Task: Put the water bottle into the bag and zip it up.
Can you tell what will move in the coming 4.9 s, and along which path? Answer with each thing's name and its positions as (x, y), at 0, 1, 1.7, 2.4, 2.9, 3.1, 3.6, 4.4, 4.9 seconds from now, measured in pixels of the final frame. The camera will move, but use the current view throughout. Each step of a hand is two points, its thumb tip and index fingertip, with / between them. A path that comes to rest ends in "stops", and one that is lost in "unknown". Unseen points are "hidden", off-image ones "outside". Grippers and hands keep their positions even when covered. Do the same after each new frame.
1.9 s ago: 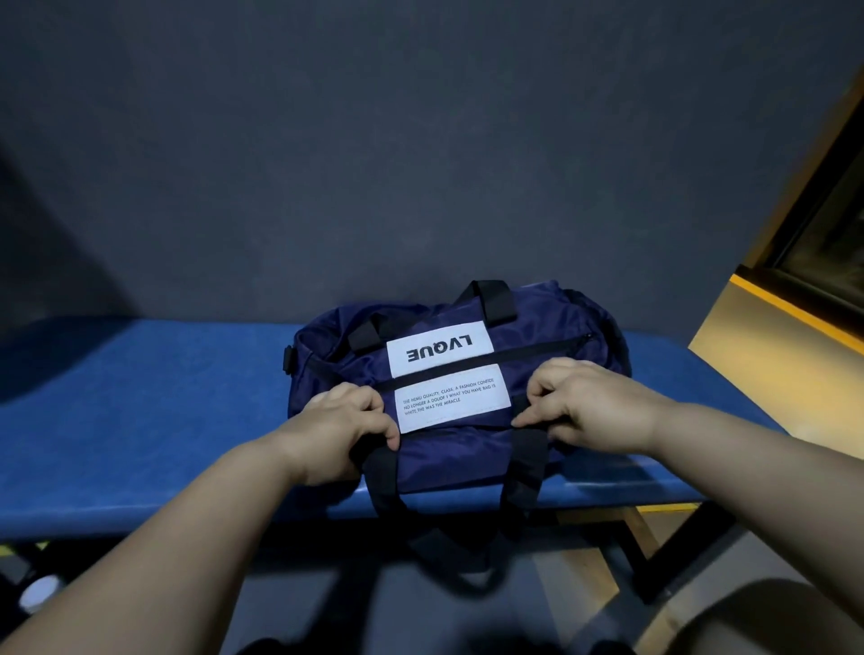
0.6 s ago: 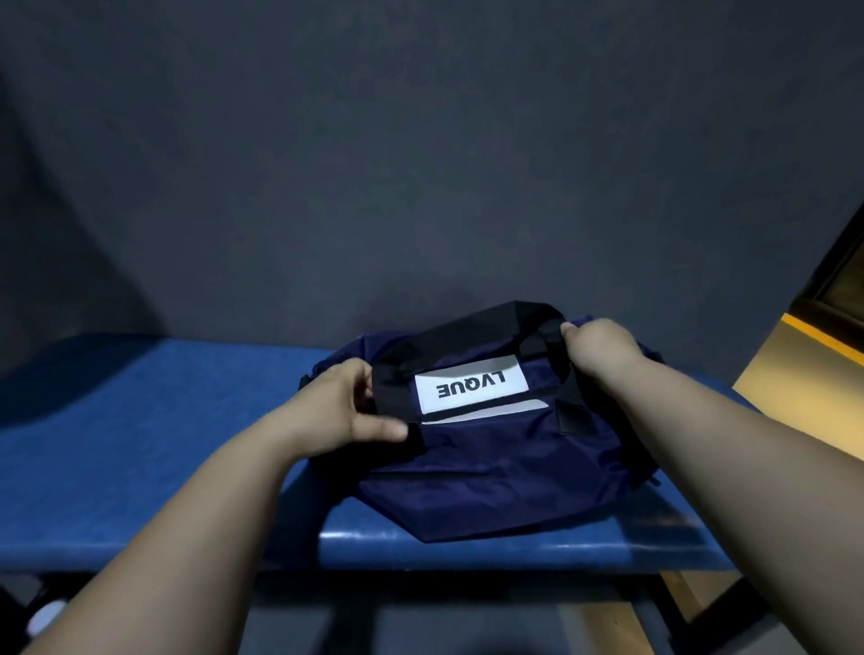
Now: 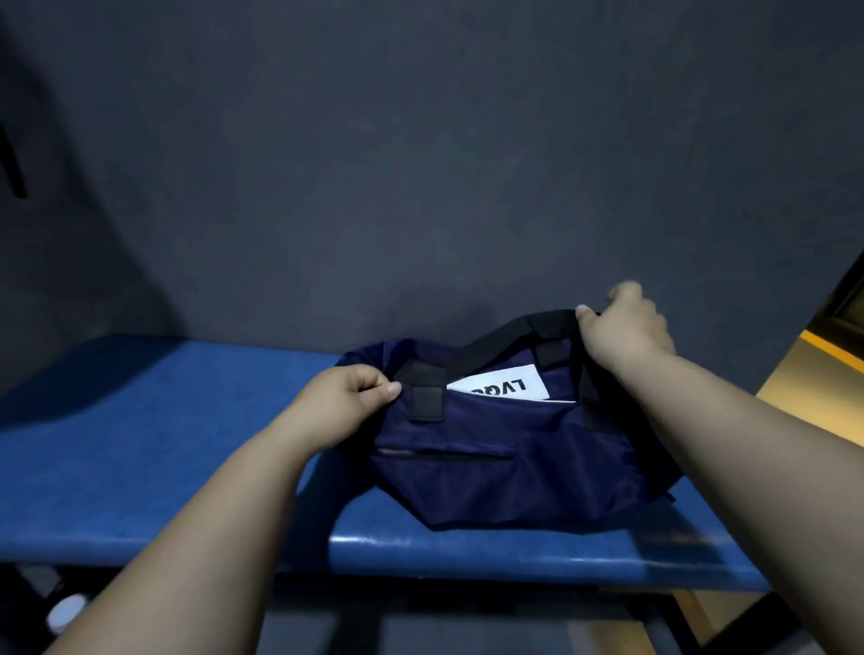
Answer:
navy duffel bag: (506, 429) (541, 427) (535, 418) (543, 413) (541, 412) (542, 410) (525, 406) (520, 412) (514, 430)
left hand: (399, 384)/(382, 408) (424, 362)/(420, 373) (390, 341)/(369, 359) (407, 339)/(402, 372) (390, 326)/(369, 361) (387, 325)/(367, 362) (379, 321)/(360, 358) (368, 339)/(347, 373) (367, 347)/(342, 386)
right hand: (586, 302)/(612, 297) (391, 457)/(414, 406) (411, 376)/(425, 390) (425, 357)/(442, 380) (442, 360)/(466, 392) (459, 364)/(473, 392) (516, 381)/(523, 406) (545, 400)/(570, 425) (665, 352)/(680, 342)

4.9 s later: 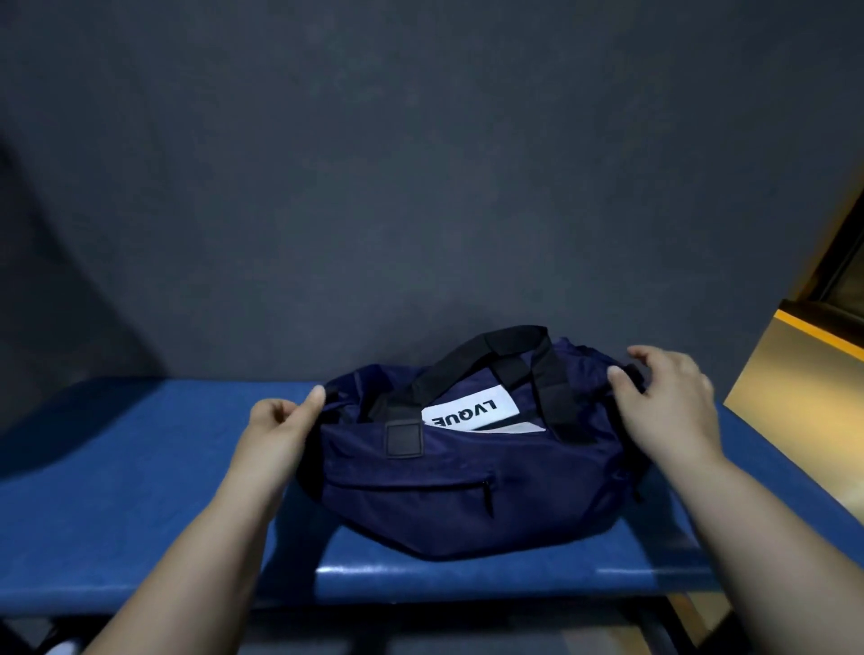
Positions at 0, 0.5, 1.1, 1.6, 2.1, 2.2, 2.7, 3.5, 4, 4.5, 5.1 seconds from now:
navy duffel bag: (473, 452) (480, 461) (491, 446) (487, 369) (520, 416) (515, 419) (504, 435) (492, 387) (495, 416) (488, 426) (482, 433)
left hand: (324, 382)/(305, 421) (346, 451)/(330, 419) (329, 369)/(327, 395) (306, 219)/(300, 263) (383, 301)/(372, 331) (375, 313)/(361, 333) (354, 400)/(356, 359) (334, 291)/(323, 288) (359, 328)/(334, 349) (362, 350)/(349, 326) (393, 384)/(396, 368)
right hand: (613, 365)/(631, 353) (586, 407)/(609, 393) (594, 356)/(604, 369) (629, 268)/(625, 303) (646, 322)/(667, 358) (638, 331)/(654, 341) (643, 386)/(625, 339) (654, 318)/(628, 315) (630, 326)/(604, 349) (607, 335)/(611, 342) (536, 373)/(516, 318)

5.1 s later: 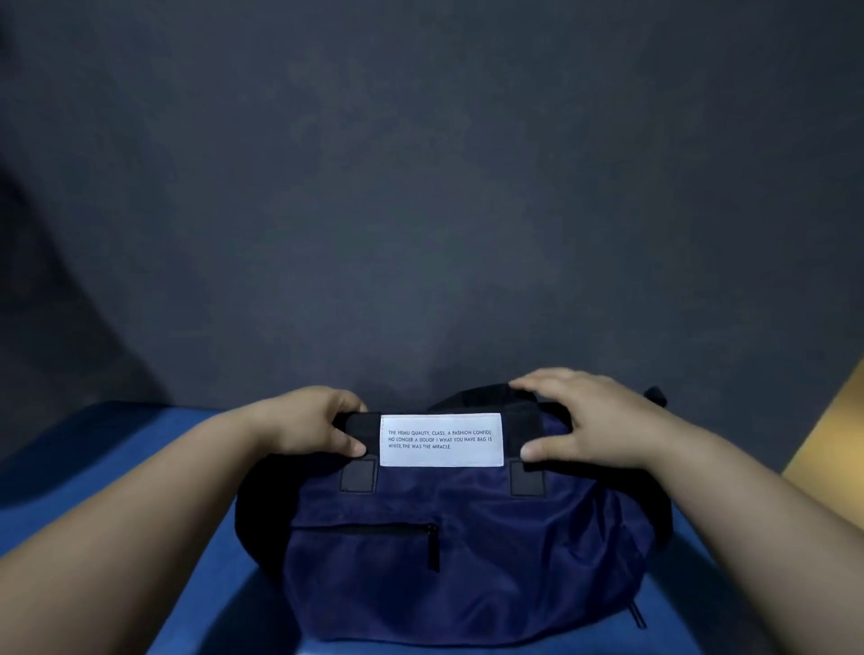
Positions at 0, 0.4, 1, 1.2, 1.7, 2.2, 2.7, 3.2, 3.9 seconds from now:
navy duffel bag: (452, 520) (465, 508) (484, 507) (478, 517) (481, 516) (478, 516) (472, 478) (466, 462) (467, 469)
left hand: (361, 449)/(367, 431) (386, 410)/(376, 412) (408, 390)/(399, 376) (486, 440)/(471, 415) (477, 457)/(460, 412) (471, 517)/(446, 442) (462, 459)/(440, 403) (458, 430)/(437, 388) (454, 450)/(427, 401)
right hand: (518, 455)/(505, 381) (546, 413)/(563, 426) (537, 405)/(565, 433) (533, 408)/(573, 418) (545, 463)/(555, 422) (539, 522)/(552, 433) (525, 456)/(545, 399) (512, 428)/(532, 381) (520, 452)/(537, 406)

